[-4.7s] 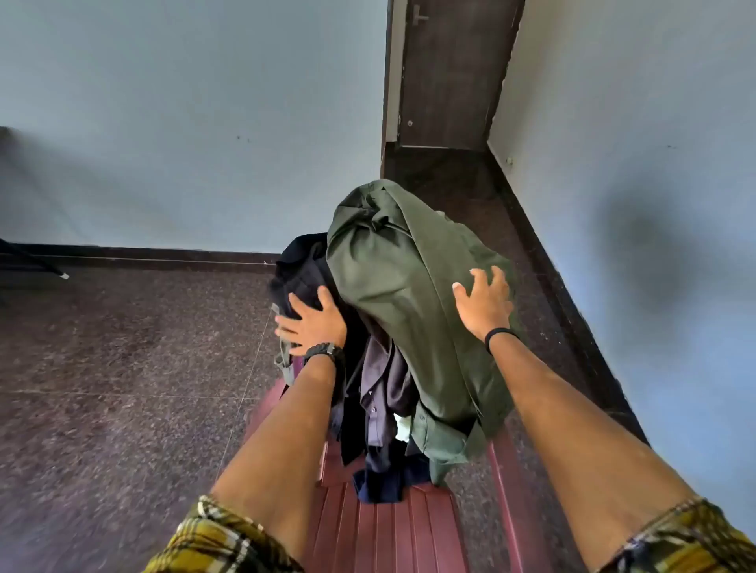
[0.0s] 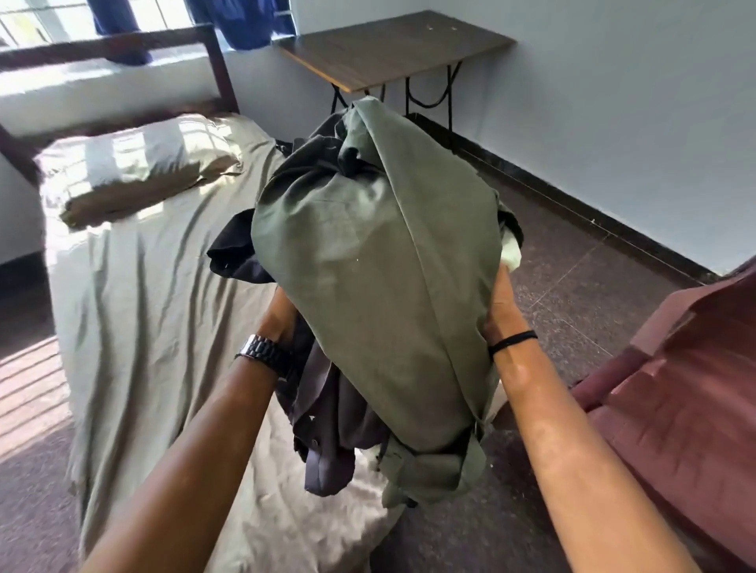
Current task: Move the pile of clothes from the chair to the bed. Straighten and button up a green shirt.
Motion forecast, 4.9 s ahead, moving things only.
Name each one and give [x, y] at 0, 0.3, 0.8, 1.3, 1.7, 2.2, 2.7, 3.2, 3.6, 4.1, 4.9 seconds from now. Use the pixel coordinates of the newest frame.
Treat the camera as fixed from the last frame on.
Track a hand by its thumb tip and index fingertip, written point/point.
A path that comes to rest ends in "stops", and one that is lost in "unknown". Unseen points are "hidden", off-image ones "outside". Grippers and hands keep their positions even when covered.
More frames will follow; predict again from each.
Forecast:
pile of mixed clothes: [354, 319] [348, 356] [341, 397] stops
green button-up shirt: [384, 289] [379, 334] [374, 377] [361, 375] [375, 355] [384, 367] [374, 369] [371, 367] [372, 368] [385, 349] [363, 373]

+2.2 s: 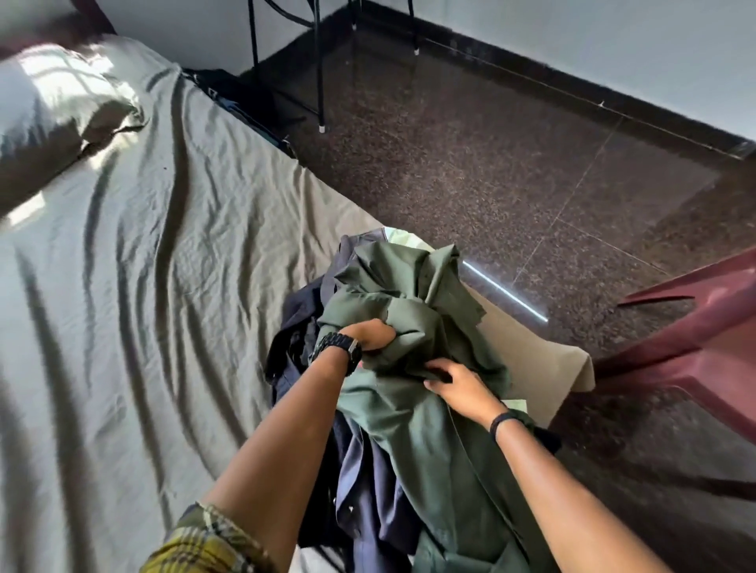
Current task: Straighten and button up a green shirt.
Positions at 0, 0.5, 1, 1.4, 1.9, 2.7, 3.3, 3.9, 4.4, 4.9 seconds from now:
green button-up shirt: [425, 384] [417, 399] [414, 401] [418, 408] [456, 411] [442, 497] [408, 428] [418, 460] [407, 453] [406, 462]
left hand: [383, 332]/[383, 342] [330, 341]/[333, 341] [452, 462]/[458, 393] [427, 401]/[439, 390] [605, 461]/[559, 398] [448, 453]/[489, 484] [351, 433]/[341, 418] [374, 425]/[379, 416] [276, 430]/[289, 411] [359, 422]/[309, 384]
right hand: [423, 383]/[424, 363] [430, 403]/[451, 367] [459, 414]/[449, 402] [492, 495]/[510, 438] [604, 335]/[592, 349] [540, 448]/[524, 434] [458, 464]/[465, 391] [454, 435]/[452, 419] [465, 413]/[457, 400] [411, 455]/[385, 412]

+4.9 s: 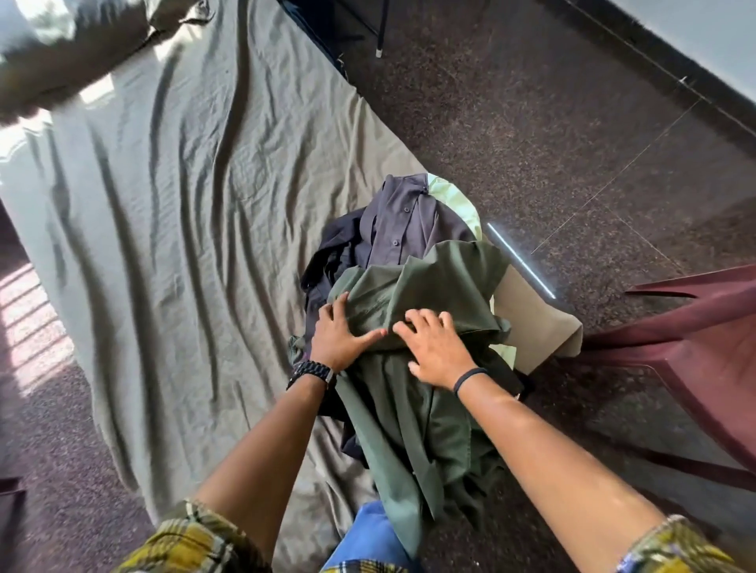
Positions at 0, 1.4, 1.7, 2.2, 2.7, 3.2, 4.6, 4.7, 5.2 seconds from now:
green button-up shirt: [413, 366] [518, 449] [452, 516] [541, 442] [590, 340] hidden hidden outside [397, 404]
left hand: [383, 331]/[345, 295] [482, 274]/[473, 280] [642, 126]/[607, 137] unknown
right hand: [418, 363]/[404, 327] outside/[752, 317] [620, 259]/[633, 123] unknown

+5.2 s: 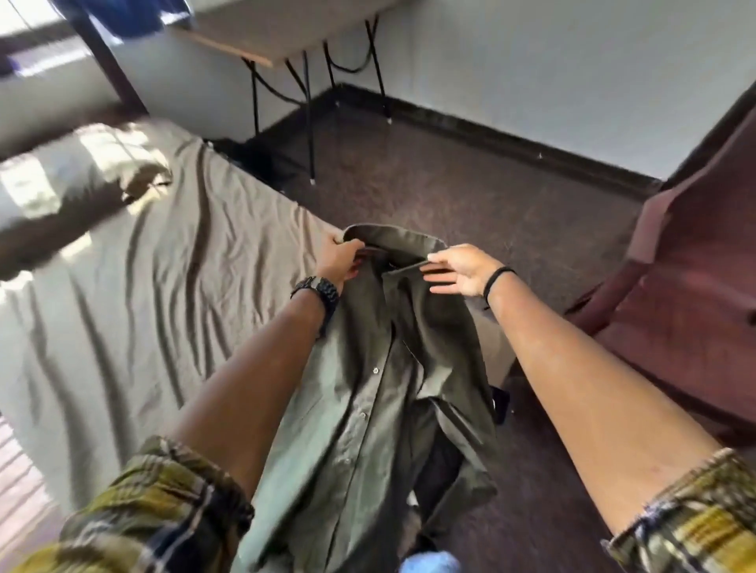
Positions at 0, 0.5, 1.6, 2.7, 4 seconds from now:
green button-up shirt: [372, 408] [382, 371] [376, 374] [366, 388] [366, 393]
left hand: [362, 246]/[357, 245] [377, 310]/[373, 295] [377, 320]/[378, 319] [375, 341]/[375, 342] [375, 346]/[377, 344]
right hand: [429, 262]/[425, 262] [412, 283]/[427, 262] [404, 323]/[397, 318] [382, 345]/[380, 340] [384, 347]/[390, 339]

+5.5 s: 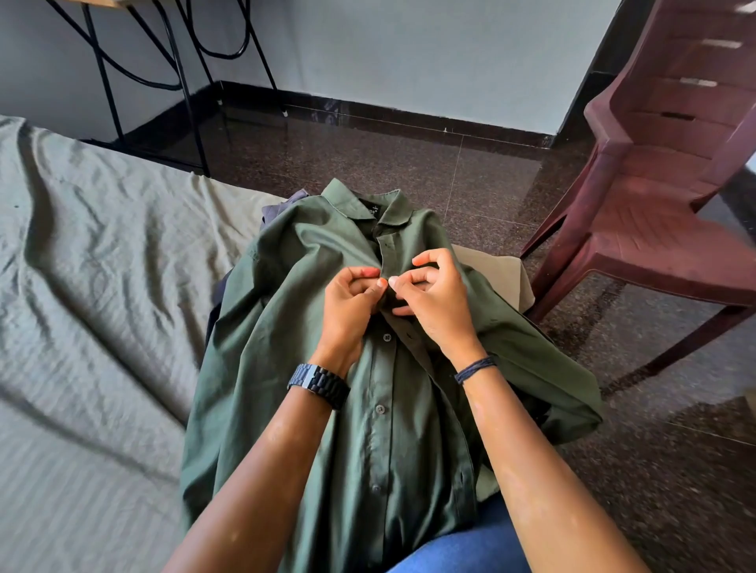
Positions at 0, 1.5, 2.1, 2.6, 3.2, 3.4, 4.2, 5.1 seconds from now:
green button-up shirt: [378, 360] [380, 375] [385, 381] [387, 380] [386, 384] [383, 380] [387, 385] [383, 395]
left hand: [381, 284]/[377, 276] [394, 358]/[393, 359] [398, 354]/[400, 357] [397, 352]/[406, 356] [389, 350]/[382, 338] [392, 348]/[376, 345] [396, 421]/[396, 423] [408, 432]/[412, 430]
right hand: [394, 280]/[414, 264] [424, 352]/[418, 347] [416, 355]/[407, 347] [407, 355]/[407, 357] [407, 347]/[405, 351] [415, 351]/[414, 350] [440, 410]/[440, 406] [417, 435]/[421, 417]

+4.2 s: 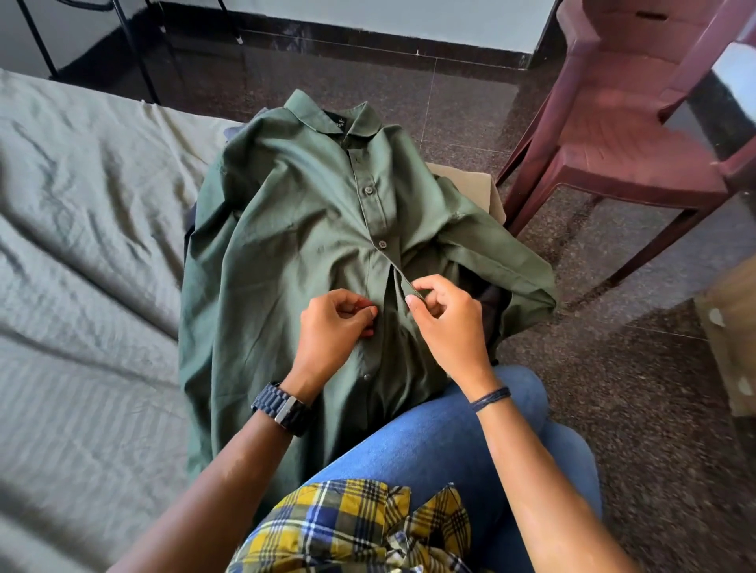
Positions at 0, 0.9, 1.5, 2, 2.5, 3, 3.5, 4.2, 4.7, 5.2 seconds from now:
green button-up shirt: [360, 278] [356, 283] [358, 283] [358, 282] [356, 287] [362, 297] [355, 285] [355, 274] stops
left hand: [371, 310]/[371, 311] [381, 313]/[384, 310] [388, 308]/[391, 313] [378, 314]/[374, 306] [363, 296]/[355, 284] [361, 227]/[353, 218] [362, 268]/[363, 255] [369, 297]/[376, 288] [376, 291]/[381, 279] [389, 298]/[390, 291]
right hand: [410, 295]/[410, 292] [390, 315]/[392, 297] [393, 314]/[401, 299] [392, 312]/[403, 297] [391, 322]/[389, 320] [387, 269]/[387, 265] [386, 277]/[391, 272] [415, 289]/[413, 276] [407, 293]/[406, 283] [398, 297]/[404, 277]

